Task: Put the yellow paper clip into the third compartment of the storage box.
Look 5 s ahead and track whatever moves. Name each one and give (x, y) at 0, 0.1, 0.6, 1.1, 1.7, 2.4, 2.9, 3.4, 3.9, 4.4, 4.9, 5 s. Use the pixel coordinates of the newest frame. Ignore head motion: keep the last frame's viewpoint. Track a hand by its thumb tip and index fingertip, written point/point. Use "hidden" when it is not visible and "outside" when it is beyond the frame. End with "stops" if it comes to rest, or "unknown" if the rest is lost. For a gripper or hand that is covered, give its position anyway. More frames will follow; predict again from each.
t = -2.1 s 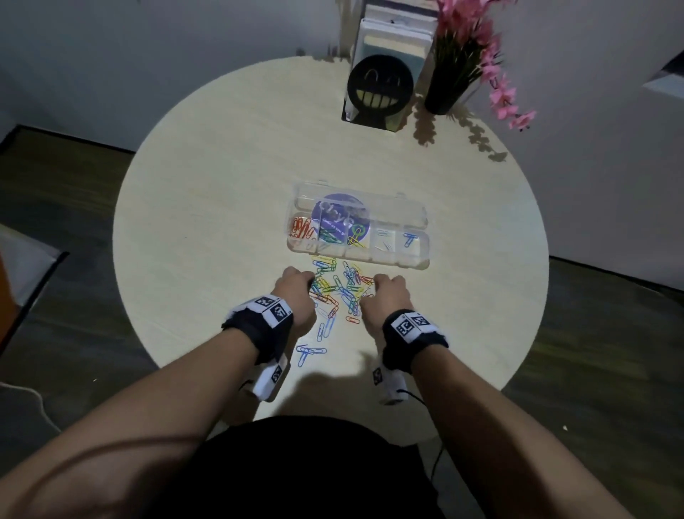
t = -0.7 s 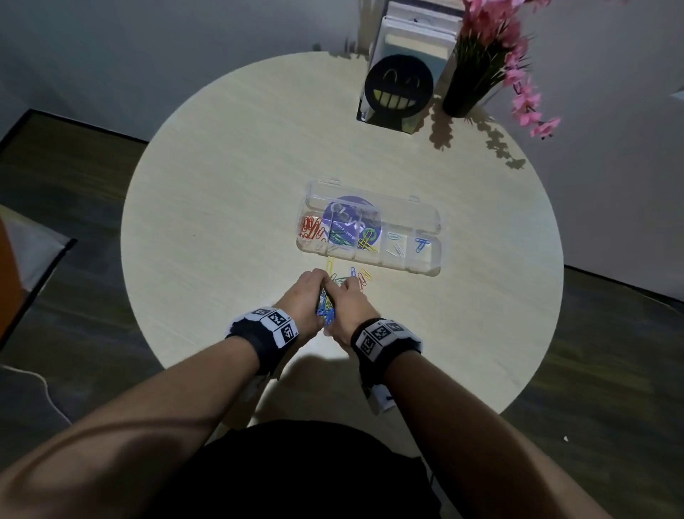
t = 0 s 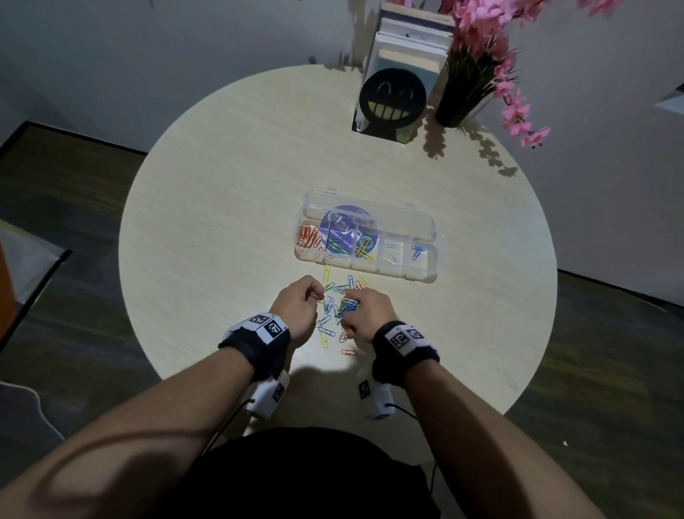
bunch of colored paper clips: (347, 307) (358, 301) (328, 278) (332, 280) (349, 299) (371, 304) (363, 294) (351, 287) (357, 288) (360, 282) stops
small cluster of blue paper clips: hidden hidden hidden hidden hidden (425, 280) (407, 274) (408, 268) (409, 262) (410, 256) (395, 263) (395, 266)
left hand: (308, 300)/(323, 298) (311, 292)/(323, 289) (335, 258)/(356, 259) (331, 255)/(358, 260) (355, 274)/(379, 276) (369, 277)/(409, 291) (360, 270)/(399, 282) (358, 264)/(388, 271) (357, 266)/(391, 271) (359, 262)/(387, 265) (364, 263)/(387, 267) (369, 262)/(387, 269)
right hand: (351, 320)/(341, 311) (361, 311)/(352, 304) (336, 286)/(317, 266) (356, 257)/(349, 249) (359, 277)/(356, 278) (396, 291)/(406, 286) (385, 290)/(390, 282) (367, 276)/(364, 276) (381, 278)/(384, 278) (393, 258)/(395, 266) (402, 250)/(405, 259) (400, 251)/(403, 262)

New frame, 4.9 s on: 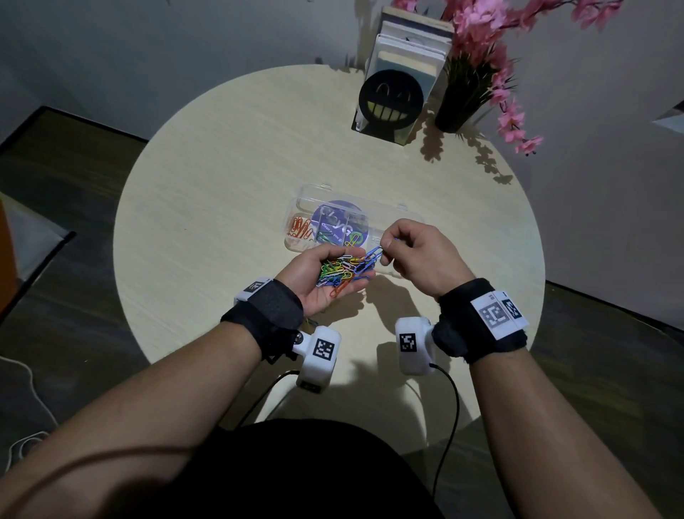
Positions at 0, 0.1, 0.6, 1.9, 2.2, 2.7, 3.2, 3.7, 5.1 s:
small cluster of blue paper clips: (375, 254) (375, 256) (378, 246) (379, 250) (392, 243) (389, 251) (407, 246) (406, 249) hidden
left hand: (346, 252)/(367, 257) (350, 252)/(367, 259) (361, 255)/(368, 267) (339, 246)/(338, 255) (349, 250)/(349, 257) (361, 241)/(375, 246) (350, 245)/(357, 258) (349, 241)/(355, 250) (351, 249)/(360, 258)
right hand: (383, 241)/(383, 249) (381, 242)/(382, 251) (387, 232)/(385, 241) (392, 241)/(389, 247) (409, 234)/(404, 240) (402, 243)/(403, 248) (412, 243)/(408, 245) (409, 228)/(407, 221) (368, 248)/(367, 243)

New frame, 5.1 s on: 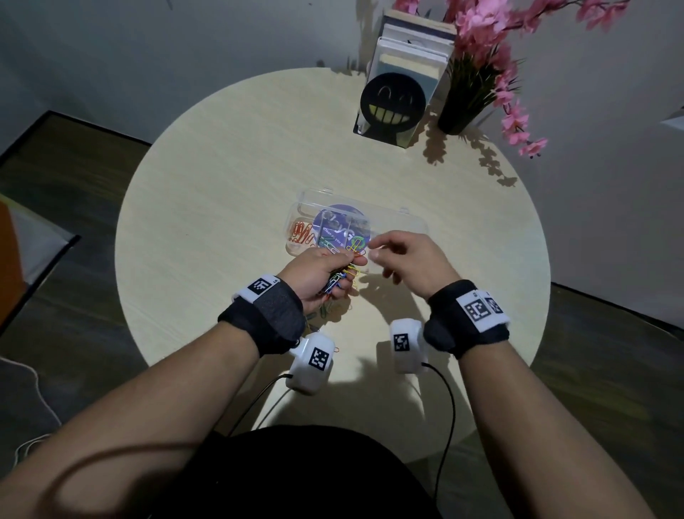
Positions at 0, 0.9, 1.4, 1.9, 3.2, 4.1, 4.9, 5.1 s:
bunch of colored paper clips: (339, 278) (264, 265) (286, 271) (282, 267) (290, 270) (303, 278) (302, 275) (303, 273)
red paper clip: (369, 248) (306, 220) hidden hidden hidden hidden hidden hidden
blue paper clip: hidden hidden hidden hidden (313, 264) (337, 273) (419, 255) hidden
left hand: (352, 255)/(361, 264) (259, 237)/(290, 251) (283, 245)/(313, 254) (279, 244)/(309, 250) (290, 245)/(321, 249) (305, 252)/(340, 258) (307, 249)/(341, 253) (305, 248)/(339, 252)
right hand: (369, 254)/(368, 249) (312, 215)/(310, 218) (306, 263)/(309, 260) (368, 240)/(367, 243) (321, 269)/(315, 257) (341, 277)/(338, 277) (422, 248)/(418, 248) (427, 248)/(421, 247)

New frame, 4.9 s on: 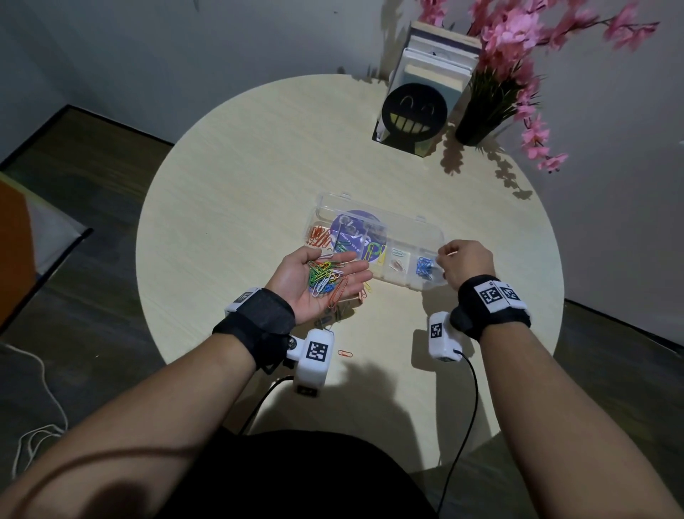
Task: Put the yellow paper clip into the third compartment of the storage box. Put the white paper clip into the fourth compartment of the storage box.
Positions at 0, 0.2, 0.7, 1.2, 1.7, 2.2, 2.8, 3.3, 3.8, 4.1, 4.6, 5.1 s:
bunch of colored paper clips: (324, 279) (324, 277) (319, 266) (277, 269) (301, 259) (308, 259) (307, 260) (296, 257) (275, 260) (306, 273) (326, 273) (328, 284)
white paper clip: hidden hidden hidden hidden hidden hidden hidden hidden hidden (312, 246) (340, 276) (372, 264)
left hand: (330, 254)/(363, 259) (327, 253)/(361, 258) (311, 244)/(347, 238) (273, 249)/(304, 242) (297, 239)/(326, 237) (304, 242)/(331, 239) (304, 242)/(330, 239) (297, 238)/(328, 235) (275, 238)/(307, 235) (312, 246)/(333, 253) (331, 250)/(354, 256) (338, 261)/(360, 268)
right hand: (440, 257)/(435, 257) (445, 258)/(439, 256) (331, 280)/(335, 257) (344, 224)/(340, 228) (411, 251)/(408, 251) (402, 258)/(401, 255) (398, 253)/(397, 256) (367, 248)/(367, 248) (325, 220)/(324, 218) (308, 250)/(312, 243) (344, 277)/(344, 277) (341, 289)/(341, 295)

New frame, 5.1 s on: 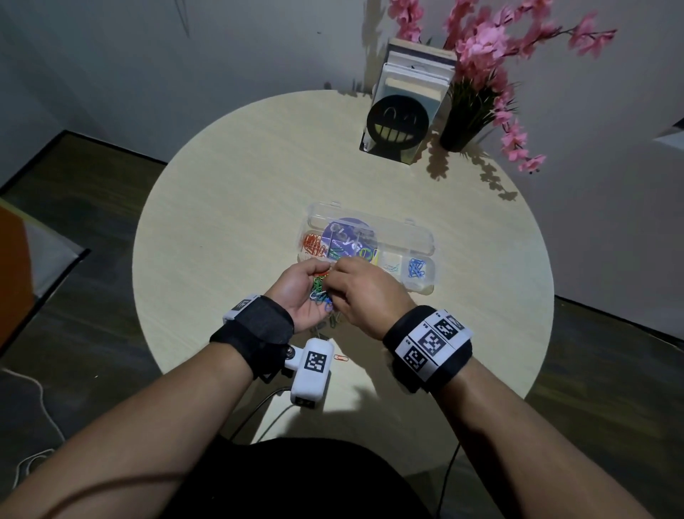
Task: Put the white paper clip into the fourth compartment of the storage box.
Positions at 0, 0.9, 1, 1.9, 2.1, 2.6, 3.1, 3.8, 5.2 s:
bunch of colored paper clips: (320, 289) (322, 274) (322, 273) (329, 271) (330, 271) (338, 272) (340, 271) (340, 279) (325, 283)
white paper clip: (361, 267) (402, 252) (402, 253) hidden hidden hidden hidden hidden hidden
blue paper clip: hidden hidden hidden (356, 267) (368, 257) (431, 241) hidden hidden hidden
yellow paper clip: hidden hidden hidden hidden hidden hidden hidden (358, 269) (377, 238)
left hand: (329, 266)/(350, 271) (323, 254)/(349, 254) (323, 252)/(349, 252) (325, 252)/(349, 250) (331, 253)/(352, 253) (341, 255)/(362, 257) (342, 253)/(367, 255) (341, 257)/(367, 258) (328, 262)/(356, 265)
right hand: (332, 293)/(332, 299) (404, 257)/(400, 256) (403, 256)/(398, 251) (363, 263)/(359, 263) (375, 256)/(374, 255) (440, 244)/(443, 244) (437, 256)/(434, 256) (368, 270)/(368, 269) (380, 244)/(382, 244)

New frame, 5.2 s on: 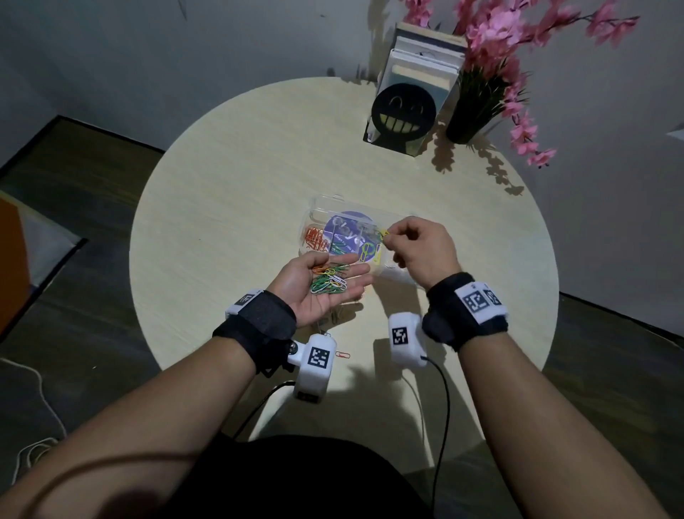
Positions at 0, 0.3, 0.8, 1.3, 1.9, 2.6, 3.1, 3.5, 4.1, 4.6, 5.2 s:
bunch of colored paper clips: (328, 279) (319, 272) (333, 285) (311, 273) (287, 270) (306, 277) (310, 276) (322, 282) (304, 283) (303, 281) (320, 282)
yellow paper clip: (383, 234) (369, 249) hidden hidden hidden hidden hidden hidden hidden hidden hidden
yellow paper clip: hidden hidden hidden hidden (311, 263) (359, 225) hidden hidden hidden hidden hidden
left hand: (331, 258)/(360, 262) (319, 250)/(348, 254) (322, 234)/(364, 255) (306, 241)/(337, 250) (267, 229)/(312, 249) (301, 242)/(336, 259) (303, 240)/(339, 256) (318, 242)/(350, 260) (298, 246)/(334, 261) (284, 232)/(340, 253) (300, 231)/(351, 256)
right hand: (385, 240)/(388, 241) (383, 242)/(383, 242) (331, 267)/(327, 263) (333, 230)/(331, 227) (290, 242)/(290, 235) (358, 230)/(361, 226) (375, 235)/(374, 232) (338, 267)/(333, 259) (358, 241)/(360, 239) (309, 284)/(300, 272) (333, 251)/(327, 246)

